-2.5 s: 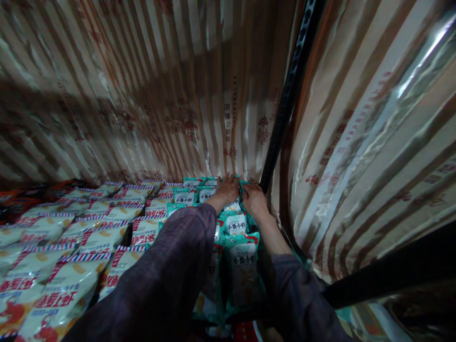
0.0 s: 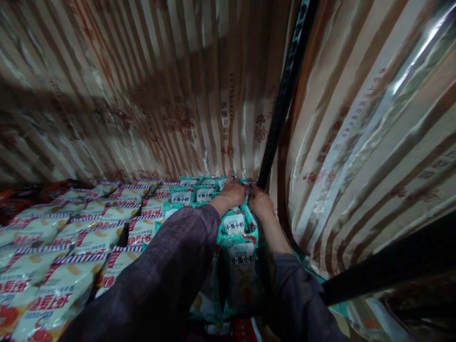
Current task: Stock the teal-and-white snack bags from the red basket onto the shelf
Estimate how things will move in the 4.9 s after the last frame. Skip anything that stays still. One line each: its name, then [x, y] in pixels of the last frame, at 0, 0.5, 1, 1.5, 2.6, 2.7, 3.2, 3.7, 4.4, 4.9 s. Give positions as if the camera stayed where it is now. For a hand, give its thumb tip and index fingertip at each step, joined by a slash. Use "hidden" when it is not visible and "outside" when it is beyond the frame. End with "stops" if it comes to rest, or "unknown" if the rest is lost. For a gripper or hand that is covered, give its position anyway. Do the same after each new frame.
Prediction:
left hand: [244, 193]/[245, 193] [245, 195]/[245, 198] [246, 193]/[247, 192] [246, 194]/[248, 196] [237, 200]/[241, 200] [237, 197]/[241, 197] [239, 196]/[240, 195] [243, 196]/[243, 198] [249, 204]/[249, 204] [249, 204]/[250, 203]

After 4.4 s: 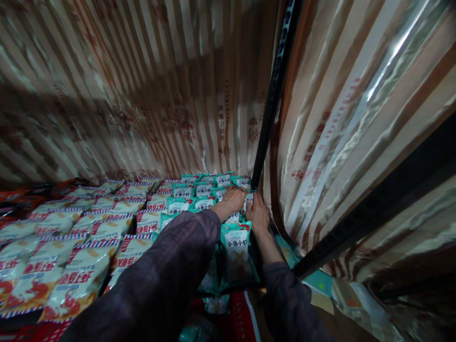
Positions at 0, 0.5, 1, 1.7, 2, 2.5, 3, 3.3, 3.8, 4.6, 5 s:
teal-and-white snack bag: [248, 203] [249, 203] [251, 206] [254, 211] stops
teal-and-white snack bag: [217, 304] [217, 304] [217, 304] [217, 304] [216, 306] [218, 307] [217, 328] outside outside outside outside
right hand: [250, 201]/[255, 193] [252, 203]/[254, 194] [262, 221]/[257, 206] [224, 338]/[216, 324] [232, 317]/[224, 297] [229, 303]/[226, 295] [229, 304]/[225, 302] [224, 320]/[222, 313] [218, 335]/[217, 317] outside outside

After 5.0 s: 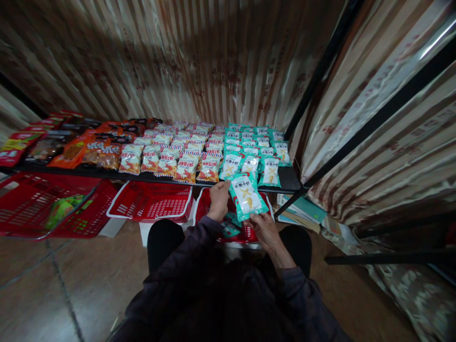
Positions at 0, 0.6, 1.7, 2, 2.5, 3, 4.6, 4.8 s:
teal-and-white snack bag: [247, 198] [245, 200] [238, 207] [239, 207] [241, 207] [243, 208] [250, 201] [249, 198]
right hand: [248, 213]/[253, 214] [249, 217]/[252, 216] [257, 216]/[256, 218] [261, 214]/[262, 221] [259, 214]/[262, 216] [263, 213]/[265, 215] [257, 231]/[252, 225] [258, 226]/[253, 221]

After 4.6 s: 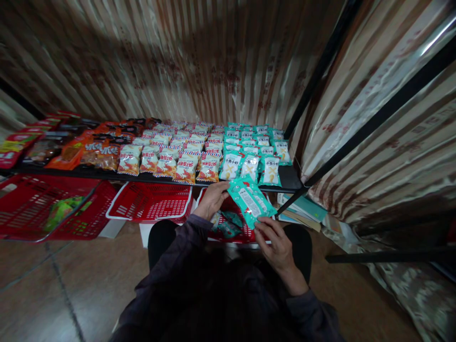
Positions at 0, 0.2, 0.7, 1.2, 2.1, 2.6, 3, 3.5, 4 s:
teal-and-white snack bag: [251, 201] [250, 198] [250, 196] [250, 197] [244, 209] [246, 210] [243, 210] [238, 208] [253, 204]
right hand: [258, 231]/[253, 225] [259, 227]/[254, 222] [261, 217]/[271, 210] [261, 218]/[265, 214] [265, 217]/[265, 221] [269, 217]/[270, 217] [263, 221]/[270, 206] [241, 235]/[248, 212] [260, 221]/[259, 212]

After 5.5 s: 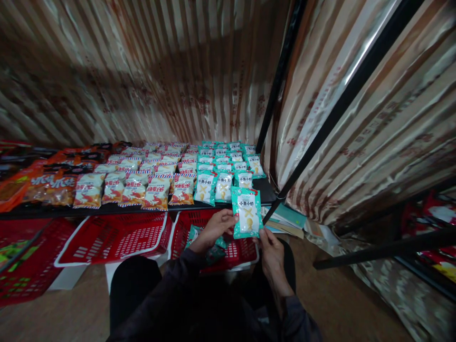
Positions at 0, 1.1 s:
teal-and-white snack bag: [247, 212] [261, 189]
left hand: [241, 218]/[237, 218] [256, 200]/[256, 197]
right hand: [260, 229]/[258, 225] [263, 210]/[268, 198]

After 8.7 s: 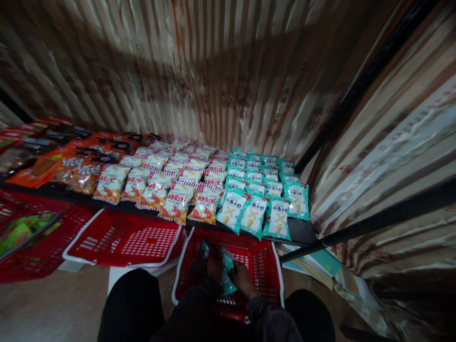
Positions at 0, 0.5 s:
teal-and-white snack bag: [227, 272] [228, 262]

